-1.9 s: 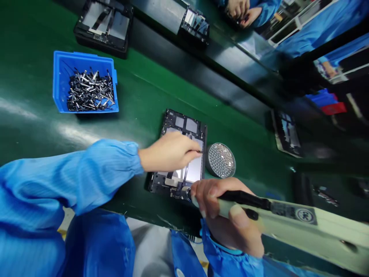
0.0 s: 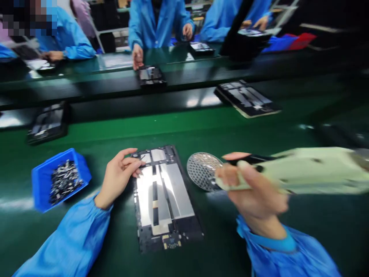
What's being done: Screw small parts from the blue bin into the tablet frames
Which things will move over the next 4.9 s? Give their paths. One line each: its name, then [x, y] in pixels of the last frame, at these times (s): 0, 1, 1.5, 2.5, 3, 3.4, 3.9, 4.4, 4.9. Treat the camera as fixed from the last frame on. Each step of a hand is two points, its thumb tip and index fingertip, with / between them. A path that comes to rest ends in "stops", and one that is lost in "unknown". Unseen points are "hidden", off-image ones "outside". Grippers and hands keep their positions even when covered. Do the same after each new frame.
cream electric screwdriver: [294, 172] [207, 162] [133, 127] [167, 118] [317, 152] [284, 152] [246, 161] [241, 158] [271, 165]
black tablet frame: [165, 197] [164, 202] [150, 202] [136, 212] [161, 193] [133, 118] [99, 117] stops
small black and silver part: [142, 162] [141, 154] [140, 153] hidden hidden hidden hidden hidden hidden
left hand: [144, 161]/[139, 155] [139, 153]/[141, 152] [139, 153]/[140, 156] [137, 152]/[136, 156] [180, 239]/[188, 209] [136, 135]/[139, 126] [152, 139]/[152, 134] [156, 141]/[155, 139] [167, 116]/[163, 120]
right hand: [236, 162]/[227, 158] [179, 154]/[175, 152] [113, 129]/[122, 135] [134, 116]/[138, 117] [272, 135]/[269, 140] [243, 143]/[233, 142] [209, 157]/[205, 159] [205, 157]/[205, 159] unknown

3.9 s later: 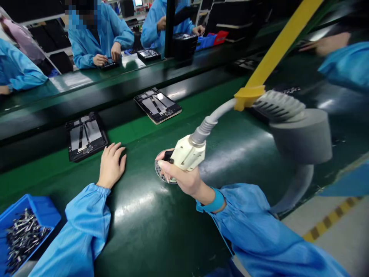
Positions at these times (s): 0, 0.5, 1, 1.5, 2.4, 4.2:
cream electric screwdriver: [186, 155] [183, 154] [203, 153] [225, 152] [166, 257] [208, 147]
black tablet frame: [157, 105] [157, 105] [157, 105] [139, 109] [134, 206] [134, 206]
left hand: [123, 154]/[123, 148] [126, 155]/[127, 152] [132, 127]/[130, 132] [129, 107]/[124, 109] [70, 211]/[73, 211] [117, 200]/[119, 201]

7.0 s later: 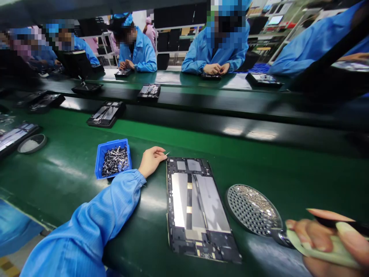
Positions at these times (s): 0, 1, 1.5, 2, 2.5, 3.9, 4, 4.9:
cream electric screwdriver: [332, 248] [341, 241] [195, 131] [187, 133] [184, 134] [358, 198] [356, 195] [367, 198]
black tablet frame: [197, 206] [196, 206] [182, 205] [176, 202] [173, 201] [188, 118] [186, 115] [315, 134]
round perforated screw tray: [253, 209] [253, 209] [253, 209] [253, 209] [253, 209] [253, 209] [253, 209] [234, 204]
small black and silver part: [167, 154] [170, 157] [172, 158] [174, 159] [173, 159] hidden hidden hidden
left hand: [167, 157]/[165, 153] [167, 157]/[169, 156] [169, 156]/[172, 158] [171, 158]/[174, 159] [171, 157]/[173, 159] [167, 133]/[176, 125] [168, 132]/[176, 123] [216, 221]/[232, 188]
right hand: [340, 220]/[308, 214] [318, 203]/[302, 208] [173, 129]/[175, 137] [168, 129]/[173, 137] [164, 131]/[169, 141] [321, 185]/[318, 186] [324, 184]/[324, 182] [328, 186]/[323, 188]

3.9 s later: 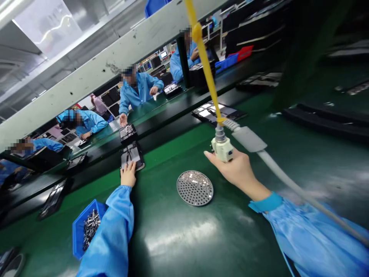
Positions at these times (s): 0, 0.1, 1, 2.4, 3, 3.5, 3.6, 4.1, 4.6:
cream electric screwdriver: [222, 148] [220, 147] [221, 147] [224, 149] [223, 149] [222, 150] [223, 149] [230, 153] [211, 159]
black tablet frame: [131, 156] [129, 155] [99, 175] stops
round perforated screw tray: [195, 188] [195, 188] [186, 198] [179, 199] [178, 199] [181, 202] [182, 200] [179, 217] [170, 218]
left hand: [132, 172]/[137, 161] [132, 171]/[135, 159] [193, 222]/[182, 185] [208, 240]/[193, 198] [206, 241]/[194, 202] [197, 221]/[181, 186] [195, 220]/[184, 185] [191, 225]/[181, 190] [194, 239]/[173, 197]
right hand: [205, 153]/[211, 152] [204, 152]/[210, 148] [204, 152]/[210, 152] [204, 155]/[213, 158] [204, 155]/[212, 159] [203, 156]/[210, 158] [204, 156]/[211, 158] [205, 157]/[216, 153] [195, 188]/[194, 181]

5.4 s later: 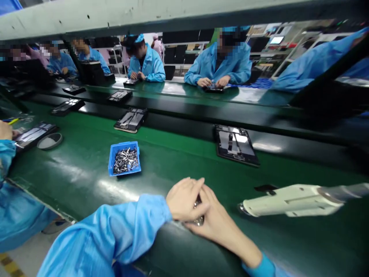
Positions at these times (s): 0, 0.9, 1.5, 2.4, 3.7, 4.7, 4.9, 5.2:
cream electric screwdriver: [291, 202] [291, 202] [291, 202] [291, 202] [291, 202] [291, 202] [291, 202] [302, 194]
round perforated screw tray: [195, 209] [206, 204] [205, 197] [208, 195] [206, 196] [202, 196] [205, 196] [214, 197]
left hand: [209, 208]/[204, 181] [210, 198]/[210, 180] [204, 214]/[209, 191] [194, 211]/[201, 196] [210, 228]/[212, 193] [204, 218]/[204, 183] [197, 222]/[199, 176] [204, 221]/[220, 179]
right hand: [185, 220]/[190, 183] [194, 223]/[205, 181] [196, 218]/[215, 179] [196, 216]/[214, 178] [195, 214]/[214, 178] [196, 213]/[209, 177] [202, 216]/[213, 179] [284, 196]/[334, 190]

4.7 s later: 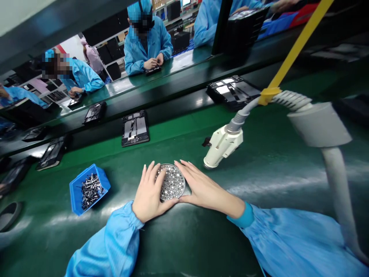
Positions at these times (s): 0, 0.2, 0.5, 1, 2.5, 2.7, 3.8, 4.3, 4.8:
cream electric screwdriver: [223, 146] [223, 146] [224, 140] [281, 129] [251, 146] [243, 146] [239, 147] [181, 209] [174, 206]
black tablet frame: [135, 129] [135, 129] [135, 129] [135, 129] [128, 134] [144, 154] [165, 183] stops
round perforated screw tray: [169, 183] [170, 182] [178, 177] [180, 177] [214, 172] stops
left hand: [180, 200]/[168, 169] [179, 206]/[161, 166] [183, 201]/[180, 157] [185, 200]/[169, 158] [123, 140]/[121, 147] [136, 158]/[132, 163] [104, 184]/[103, 184] [106, 183]/[103, 184] [103, 176]/[106, 173]
right hand: [177, 197]/[172, 160] [179, 198]/[172, 162] [211, 151]/[235, 127] [243, 133]/[246, 130] [220, 144]/[220, 150] [213, 144]/[215, 150] [221, 145]/[216, 149] [170, 210]/[165, 202] [163, 207]/[163, 205]

